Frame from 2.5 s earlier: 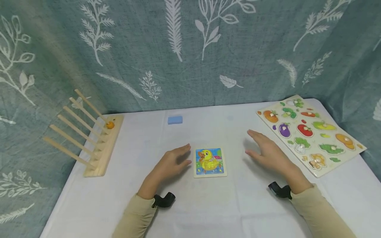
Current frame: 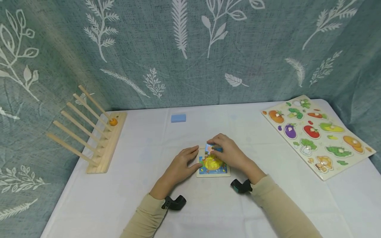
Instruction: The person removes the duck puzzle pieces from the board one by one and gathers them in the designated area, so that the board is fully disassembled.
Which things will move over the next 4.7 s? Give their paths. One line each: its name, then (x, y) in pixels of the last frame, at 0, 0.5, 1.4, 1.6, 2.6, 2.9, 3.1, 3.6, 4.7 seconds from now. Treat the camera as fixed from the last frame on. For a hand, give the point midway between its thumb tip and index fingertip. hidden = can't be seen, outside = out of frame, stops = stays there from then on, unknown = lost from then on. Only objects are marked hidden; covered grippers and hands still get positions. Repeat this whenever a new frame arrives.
blue corner puzzle piece with orange beak: (209, 149) (231, 135) (234, 130) stops
right hand: (201, 146) (222, 132) (221, 130) (215, 136) (199, 154) (199, 154) (200, 154) (200, 152) (205, 145)

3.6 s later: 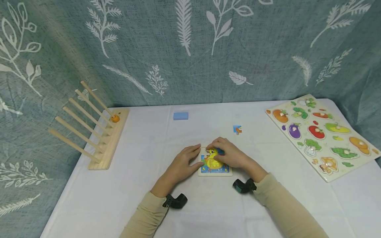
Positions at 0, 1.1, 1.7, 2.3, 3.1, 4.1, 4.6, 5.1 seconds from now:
duck head puzzle piece: (213, 151) (217, 146) (244, 130) (251, 129) stops
right hand: (202, 151) (208, 143) (236, 129) (242, 128) (241, 126) (214, 146) (210, 153) (211, 156)

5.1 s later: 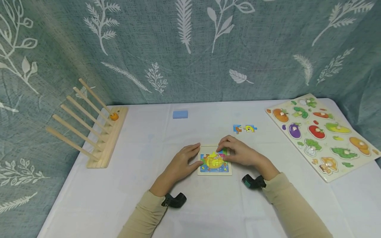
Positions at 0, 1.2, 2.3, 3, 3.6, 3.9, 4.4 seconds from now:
blue and green corner puzzle piece: (223, 151) (222, 150) (222, 149) (242, 135) (266, 129) stops
right hand: (211, 155) (211, 149) (213, 147) (232, 133) (256, 127) stops

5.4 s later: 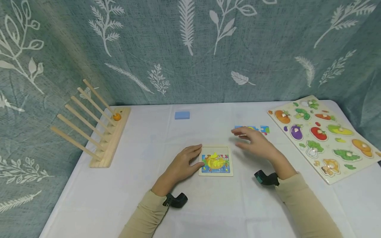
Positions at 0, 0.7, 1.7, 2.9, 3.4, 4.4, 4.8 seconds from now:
blue, orange and yellow duck chest puzzle piece: (207, 159) (206, 158) (206, 159) (206, 158) (206, 158) (227, 142) (241, 142)
left hand: (195, 155) (196, 163) stops
right hand: (225, 138) (198, 157) (198, 159) (200, 155) (200, 155) (218, 141) (231, 140)

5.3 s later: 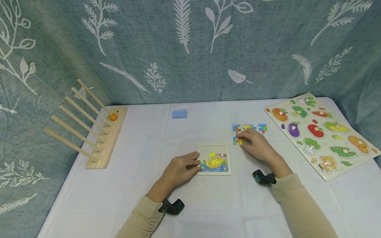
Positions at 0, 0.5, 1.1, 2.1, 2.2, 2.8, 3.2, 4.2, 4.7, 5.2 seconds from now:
right hand: (229, 139) (213, 147) (204, 157) (205, 155) (205, 155) (205, 154) (206, 154) (203, 154) (205, 153) (208, 147)

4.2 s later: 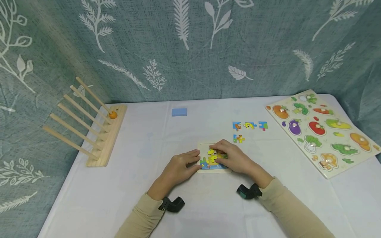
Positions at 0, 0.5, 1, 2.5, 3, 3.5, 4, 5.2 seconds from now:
yellow duck body puzzle piece: (213, 155) (213, 154) (216, 150) (252, 138) stops
right hand: (203, 152) (205, 151) (208, 145) (243, 135) (220, 148) (211, 155) (211, 157) (216, 151)

